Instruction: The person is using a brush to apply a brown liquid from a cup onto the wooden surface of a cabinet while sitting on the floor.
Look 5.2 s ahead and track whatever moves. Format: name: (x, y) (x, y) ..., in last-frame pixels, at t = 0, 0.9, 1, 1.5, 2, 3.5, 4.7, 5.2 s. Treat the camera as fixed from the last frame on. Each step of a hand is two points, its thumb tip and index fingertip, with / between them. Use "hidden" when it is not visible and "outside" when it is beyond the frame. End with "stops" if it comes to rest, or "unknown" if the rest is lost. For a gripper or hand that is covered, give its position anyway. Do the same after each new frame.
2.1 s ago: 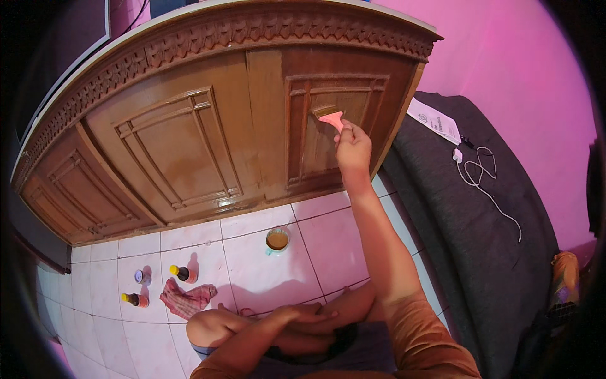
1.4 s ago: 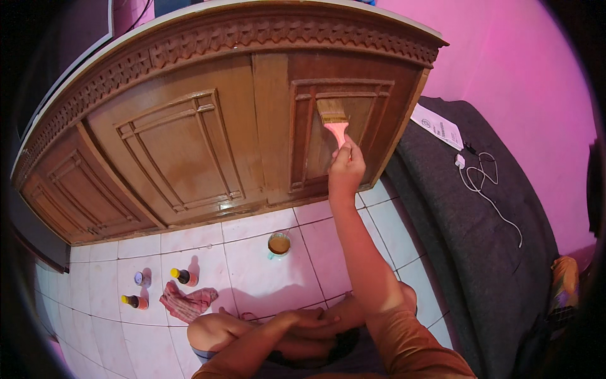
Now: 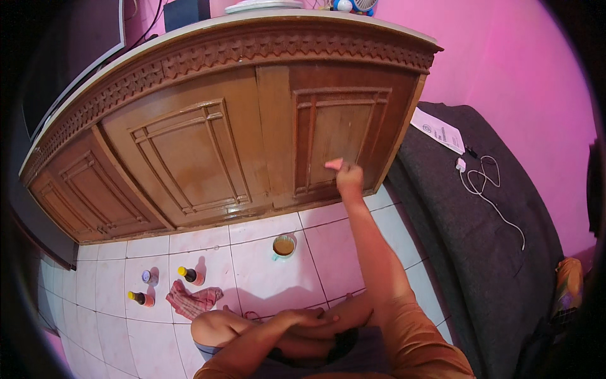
pink-handled paintbrush: (334, 164) (336, 200) (340, 205) (396, 223) (406, 173) (337, 201) (277, 235) (275, 239)
left hand: (337, 320)/(319, 313) (320, 326)/(310, 314) (308, 325)/(303, 309) (188, 355)/(184, 354) outside (185, 307)/(193, 308) (198, 210)/(205, 210) (204, 207)/(208, 211)
right hand: (343, 162)/(330, 164) (344, 206)/(340, 203) (352, 210)/(347, 210) (415, 234)/(408, 226) (441, 179)/(422, 171) (347, 192)/(343, 193) (278, 228)/(283, 229) (274, 234)/(280, 234)

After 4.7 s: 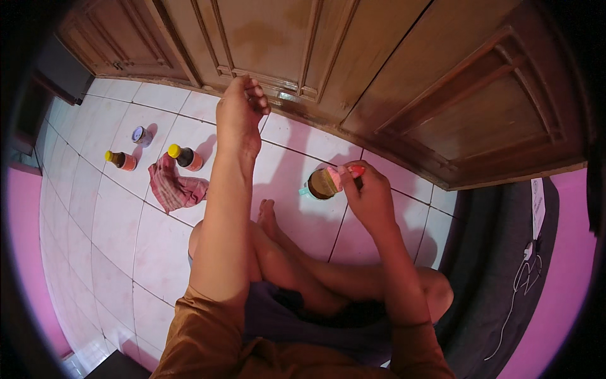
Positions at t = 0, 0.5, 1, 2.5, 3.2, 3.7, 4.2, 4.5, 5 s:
pink-handled paintbrush: (336, 175) (329, 177) (338, 175) (491, 158) (494, 135) (506, 130) (444, 157) (513, 123) (414, 163)
left hand: (245, 76)/(255, 82) (257, 78)/(260, 86) (256, 78)/(261, 86) (252, 83)/(256, 93) (258, 84)/(262, 94) (265, 85)/(267, 97) (270, 87)/(273, 98) stops
right hand: (345, 169)/(349, 172) (333, 171)/(339, 173) (345, 169)/(350, 171) (493, 195)/(490, 173) (494, 166)/(492, 148) (504, 163)/(505, 144) (447, 179)/(445, 167) (519, 155)/(514, 138) (415, 181)/(415, 170)

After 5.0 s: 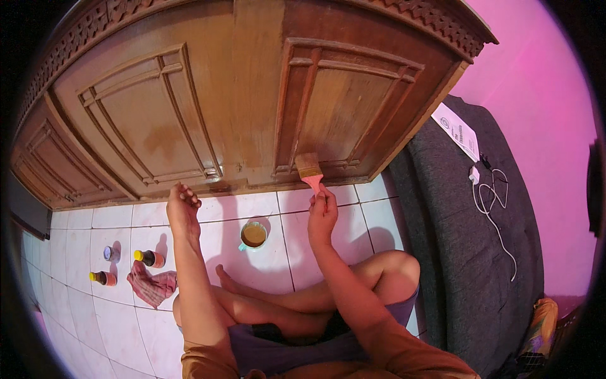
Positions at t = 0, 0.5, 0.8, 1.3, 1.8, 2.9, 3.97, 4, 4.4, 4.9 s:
pink-handled paintbrush: (312, 180) (334, 125) (326, 144) (313, 167) (330, 143) (336, 175) (253, 222) (253, 222) (252, 223) (282, 218)
right hand: (320, 193)/(318, 185) (352, 138)/(343, 131) (335, 164)/(333, 153) (324, 169)/(319, 166) (340, 164)/(337, 153) (347, 186)/(342, 181) (253, 217)/(261, 217) (253, 218)/(261, 218) (253, 218)/(259, 218) (302, 210)/(297, 211)

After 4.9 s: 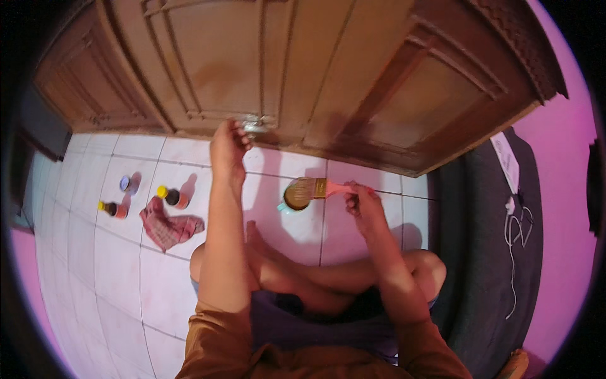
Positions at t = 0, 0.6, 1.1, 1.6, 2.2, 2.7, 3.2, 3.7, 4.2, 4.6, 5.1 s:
pink-handled paintbrush: (329, 188) (415, 154) (454, 118) (397, 162) (406, 158) (431, 143) (456, 125) (463, 113) (425, 151) (449, 133) (478, 114)
left hand: (230, 118)/(237, 123) (229, 124)/(234, 132) (236, 123)/(241, 130) (232, 124)/(237, 133) (239, 123)/(244, 131) (234, 124)/(240, 132) (233, 127)/(238, 134) (233, 127)/(238, 135) (238, 125)/(243, 133) (233, 127)/(237, 134) (241, 127)/(244, 135)
right hand: (352, 185)/(347, 185) (429, 167)/(424, 163) (463, 142)/(458, 133) (406, 173)/(402, 169) (418, 164)/(412, 160) (446, 156)/(439, 150) (467, 144)/(462, 135) (475, 129)/(468, 123) (427, 171)/(424, 154) (455, 161)/(452, 140) (480, 146)/(483, 126)

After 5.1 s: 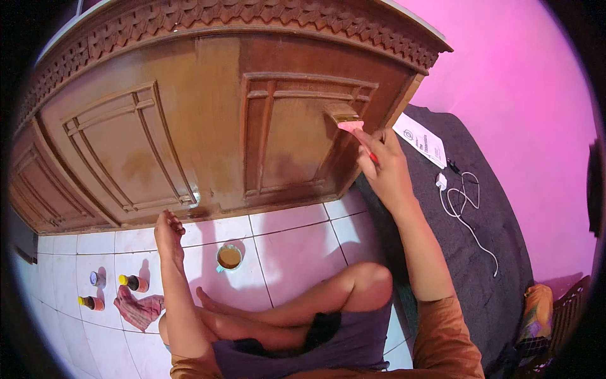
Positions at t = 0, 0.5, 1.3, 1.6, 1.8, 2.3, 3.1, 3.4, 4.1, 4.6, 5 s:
pink-handled paintbrush: (350, 126) (344, 152) (337, 156) (330, 136) (330, 151) (327, 135) (304, 180) (306, 198) (281, 201) (305, 199) (295, 199)
right hand: (363, 154)/(360, 134) (348, 180)/(349, 161) (340, 182)/(341, 162) (331, 168)/(333, 147) (331, 180)/(333, 160) (328, 169)/(331, 146) (309, 203)/(306, 186) (314, 214)/(306, 198) (292, 220)/(281, 200) (307, 216)/(303, 200) (298, 219)/(296, 204)

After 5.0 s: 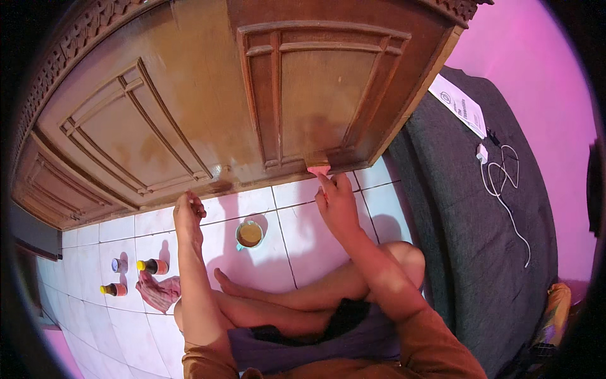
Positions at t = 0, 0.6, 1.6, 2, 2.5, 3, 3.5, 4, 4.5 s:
pink-handled paintbrush: (319, 170) (327, 172) (337, 166) (344, 162) (318, 168) (303, 171) (299, 181) (294, 183) (336, 167)
right hand: (322, 192)/(319, 176) (332, 188)/(324, 171) (344, 183)/(336, 167) (347, 182)/(339, 165) (324, 190)/(314, 174) (312, 189)/(303, 172) (304, 201)/(303, 185) (300, 203)/(296, 188) (339, 186)/(335, 168)

